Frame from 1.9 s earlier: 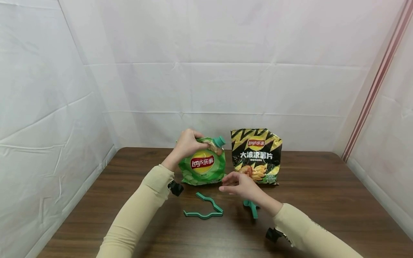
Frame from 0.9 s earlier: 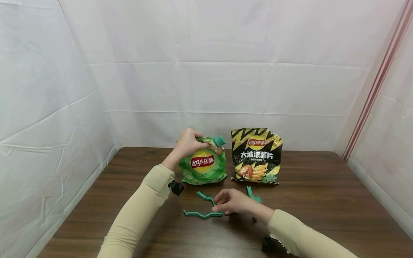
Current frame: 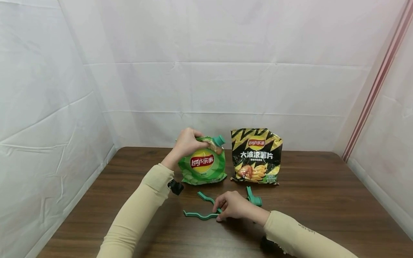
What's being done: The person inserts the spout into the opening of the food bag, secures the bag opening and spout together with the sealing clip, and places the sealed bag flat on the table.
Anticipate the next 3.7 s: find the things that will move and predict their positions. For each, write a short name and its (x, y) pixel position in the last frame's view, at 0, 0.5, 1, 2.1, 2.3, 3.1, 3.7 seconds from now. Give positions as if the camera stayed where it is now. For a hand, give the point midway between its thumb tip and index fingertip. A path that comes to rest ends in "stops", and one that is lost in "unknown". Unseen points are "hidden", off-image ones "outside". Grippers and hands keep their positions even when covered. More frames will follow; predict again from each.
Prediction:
teal hinged sealing clip: (207, 208) (205, 206) (208, 204) (220, 190) (223, 187) (231, 171) (227, 155)
right hand: (212, 212) (213, 208) (216, 206) (230, 196) (232, 193) (239, 180) (235, 167)

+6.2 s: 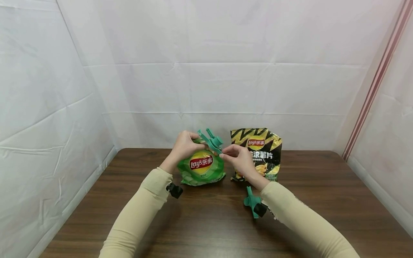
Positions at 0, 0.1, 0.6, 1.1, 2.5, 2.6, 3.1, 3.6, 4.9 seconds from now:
left hand: (201, 146) (201, 146) (200, 146) (201, 146) (198, 147) (198, 146) (199, 147) (202, 147) (203, 137)

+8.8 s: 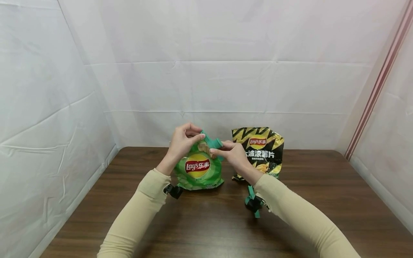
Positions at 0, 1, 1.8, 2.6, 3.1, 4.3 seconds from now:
left hand: (200, 134) (200, 132) (181, 135) (184, 164) (179, 167) (175, 162)
right hand: (208, 146) (208, 146) (212, 157) (211, 164) (210, 166) (207, 163)

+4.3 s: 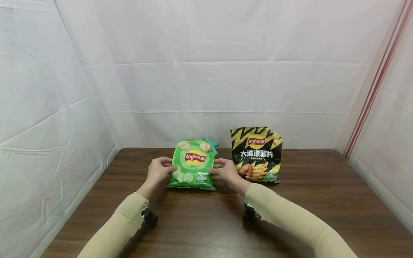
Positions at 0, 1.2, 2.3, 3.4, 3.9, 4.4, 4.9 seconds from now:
left hand: (174, 163) (171, 163) (171, 157) (200, 160) (213, 163) (224, 170) (228, 175)
right hand: (206, 164) (204, 164) (206, 162) (232, 164) (244, 173) (250, 186) (251, 194)

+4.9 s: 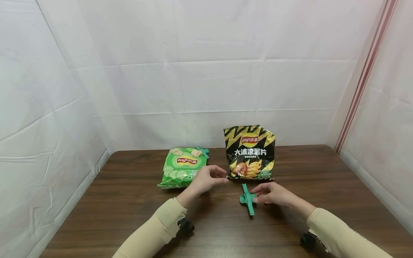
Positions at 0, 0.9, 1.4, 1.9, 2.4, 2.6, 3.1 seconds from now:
teal clip and spout assembly: (248, 199) (248, 199) (248, 199) (249, 192) (248, 185) (246, 183) (246, 176)
left hand: (222, 174) (220, 172) (221, 172) (224, 174) (227, 170) (229, 168) (230, 162)
right hand: (246, 193) (246, 194) (246, 193) (246, 186) (245, 178) (243, 175) (240, 168)

